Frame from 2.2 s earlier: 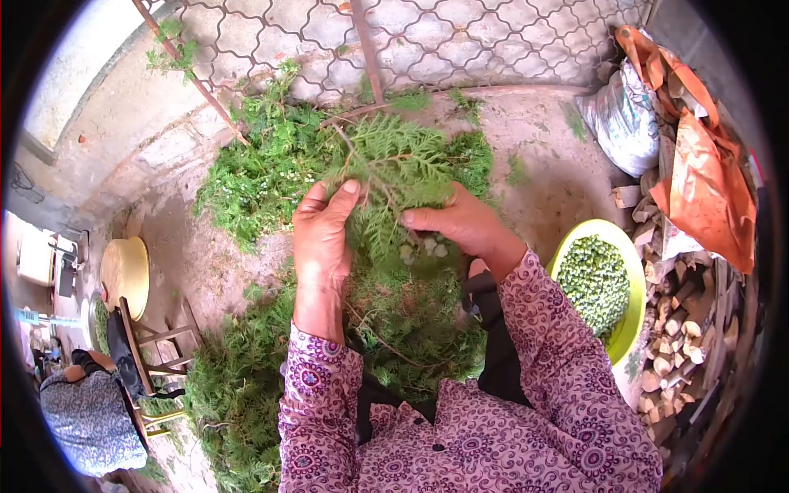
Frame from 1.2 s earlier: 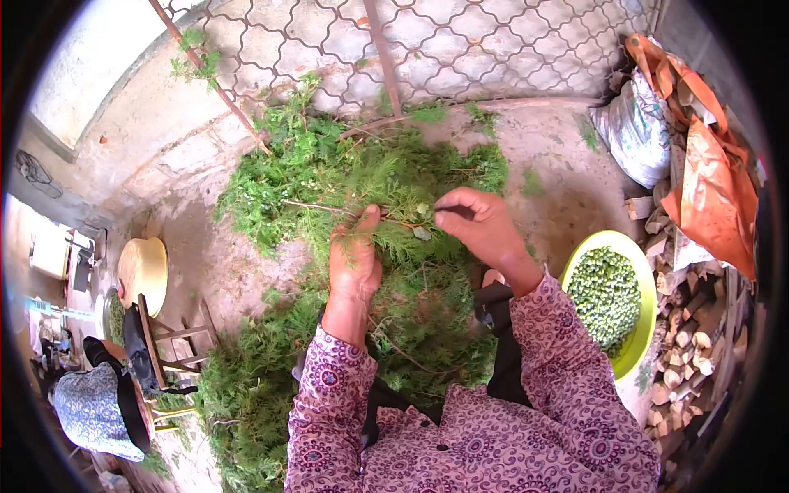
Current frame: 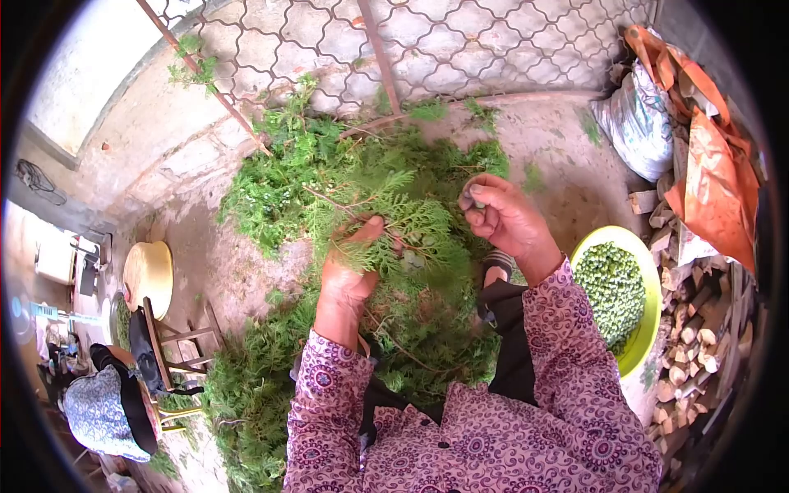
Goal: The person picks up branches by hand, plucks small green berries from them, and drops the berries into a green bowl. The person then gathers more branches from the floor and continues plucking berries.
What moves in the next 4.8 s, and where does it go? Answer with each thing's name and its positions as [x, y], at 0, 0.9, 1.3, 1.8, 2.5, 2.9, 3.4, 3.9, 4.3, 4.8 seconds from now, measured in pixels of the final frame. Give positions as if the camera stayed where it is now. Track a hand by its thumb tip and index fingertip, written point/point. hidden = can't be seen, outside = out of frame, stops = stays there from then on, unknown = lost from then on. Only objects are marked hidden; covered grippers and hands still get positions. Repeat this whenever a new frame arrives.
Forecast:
green cypress branch: [388, 228] [373, 224] [379, 232] [371, 233] [371, 236] [376, 242] [352, 238] stops
handful of small green berries: [470, 201] hidden hidden hidden hidden hidden hidden [429, 263] [402, 258] [405, 246]
left hand: [380, 220]/[375, 214] [401, 233]/[394, 210] [405, 244]/[404, 225] [393, 243]/[383, 219] [388, 245]/[383, 222] [387, 253]/[387, 225] [380, 244]/[367, 228] [381, 243]/[381, 239] stops
right hand: [475, 194]/[468, 190] [423, 229]/[413, 224] [423, 231]/[416, 232] [423, 229]/[405, 236] [418, 251]/[400, 240] [430, 246]/[411, 246] [415, 237]/[421, 243] [407, 252]/[409, 262] [391, 270]/[395, 258] [394, 260]/[394, 259]

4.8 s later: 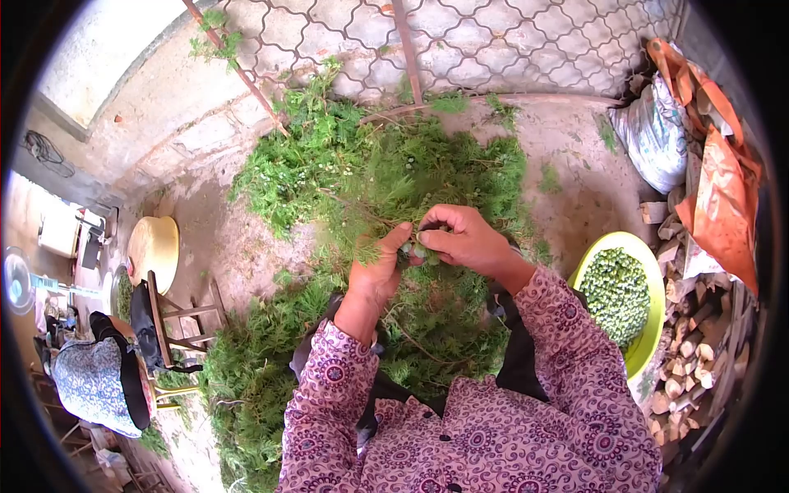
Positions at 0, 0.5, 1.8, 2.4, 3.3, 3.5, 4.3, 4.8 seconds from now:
handful of small green berries: [434, 228] hidden [445, 229] [432, 248] [415, 272] [417, 270] [423, 262] [419, 260]
left hand: [408, 225]/[407, 223] [404, 224]/[406, 224] [394, 220]/[392, 222] [405, 225]/[403, 222] [385, 208]/[388, 213] [388, 211]/[390, 215] [398, 220]/[406, 226] [397, 219]/[404, 225]
right hand: [423, 241]/[421, 241] [414, 234]/[418, 236] [438, 237]/[435, 236] [431, 257]/[425, 237] [410, 267]/[409, 266] [408, 250]/[407, 245] [414, 239]/[409, 244] [414, 238]/[409, 248]

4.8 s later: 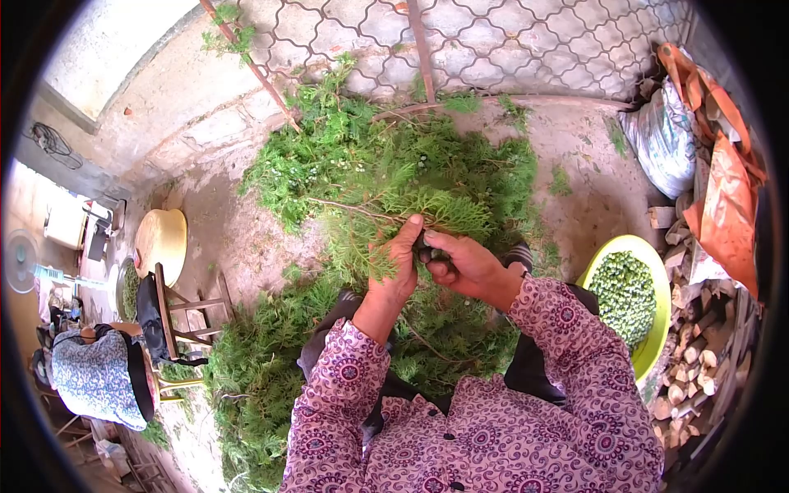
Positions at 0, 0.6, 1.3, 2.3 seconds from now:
green cypress branch: [390, 218] [388, 209] [368, 266] hidden
handful of small green berries: [434, 256] [441, 275] hidden hidden
left hand: [413, 215]/[419, 222] [402, 206]/[409, 213] [361, 264]/[365, 264] [219, 366]/[242, 353]
right hand: [431, 234]/[424, 244] [436, 264]/[428, 268] [640, 305]/[643, 308] [473, 292]/[479, 306]

